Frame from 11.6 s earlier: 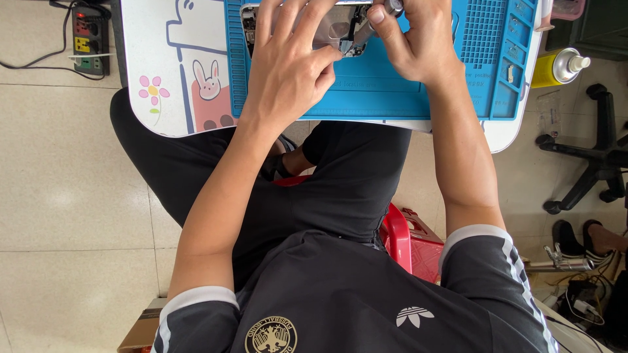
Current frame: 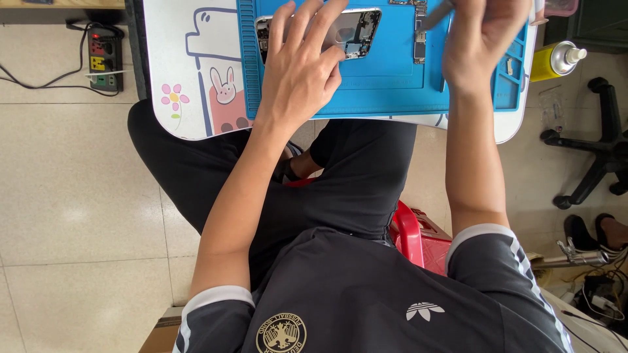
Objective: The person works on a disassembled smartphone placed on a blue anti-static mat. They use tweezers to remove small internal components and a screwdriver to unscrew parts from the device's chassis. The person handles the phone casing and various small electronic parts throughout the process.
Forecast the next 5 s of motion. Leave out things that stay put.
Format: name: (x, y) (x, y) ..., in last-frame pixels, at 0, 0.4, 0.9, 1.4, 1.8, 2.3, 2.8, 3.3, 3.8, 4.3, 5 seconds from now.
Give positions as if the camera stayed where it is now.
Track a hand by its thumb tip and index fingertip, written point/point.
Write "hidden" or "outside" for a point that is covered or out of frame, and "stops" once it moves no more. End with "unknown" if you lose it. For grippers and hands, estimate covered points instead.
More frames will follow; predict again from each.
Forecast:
open smartphone chassis: (320, 37) (322, 41) (320, 34) (316, 29) (315, 31) (314, 33) (312, 34) (312, 34) (312, 34) (312, 35) (327, 73)
gray precision screwdriver: (440, 14) (388, 88) (377, 84) (373, 84) (379, 81) (379, 77) (379, 75) (379, 74) (380, 75) (380, 76) (411, 84)
left hand: (333, 51)/(334, 58) (329, 41)/(339, 51) (314, 34)/(349, 15) (347, 43)/(352, 1) (342, 42)/(351, 2) (350, 50)/(357, 30) (349, 49)/(349, 36) (349, 48)/(353, 36) (349, 49)/(353, 36) (350, 51)/(344, 25) (373, 94)/(349, 23)
right hand: outside (370, 70)/(364, 61) (364, 72)/(353, 55) (362, 73)/(350, 55) (363, 69)/(365, 39) (363, 69)/(364, 39) (362, 69)/(363, 38) (361, 67)/(366, 39) (360, 70)/(367, 37) (359, 71)/(364, 39) (382, 68)/(373, 64)

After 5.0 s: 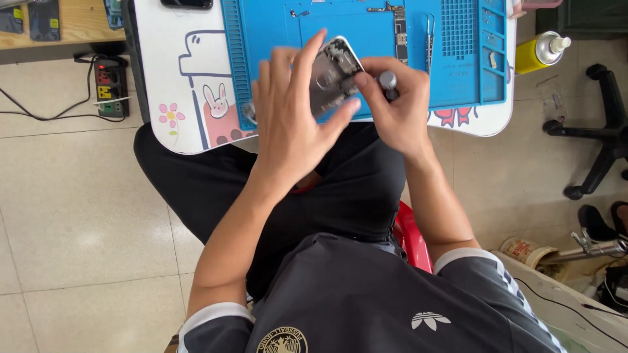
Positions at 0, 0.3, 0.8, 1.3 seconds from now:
open smartphone chassis: (309, 82) (351, 183) (341, 173) (353, 171)
gray precision screwdriver: (390, 86) (392, 138) (389, 146) (401, 139)
left hand: (355, 98)/(323, 34) (350, 141)/(346, 111) (347, 136)/(348, 124) (364, 137)/(371, 130)
right hand: (360, 74)/(353, 71) (357, 134)/(351, 128) (356, 138)/(353, 140) (371, 132)/(368, 135)

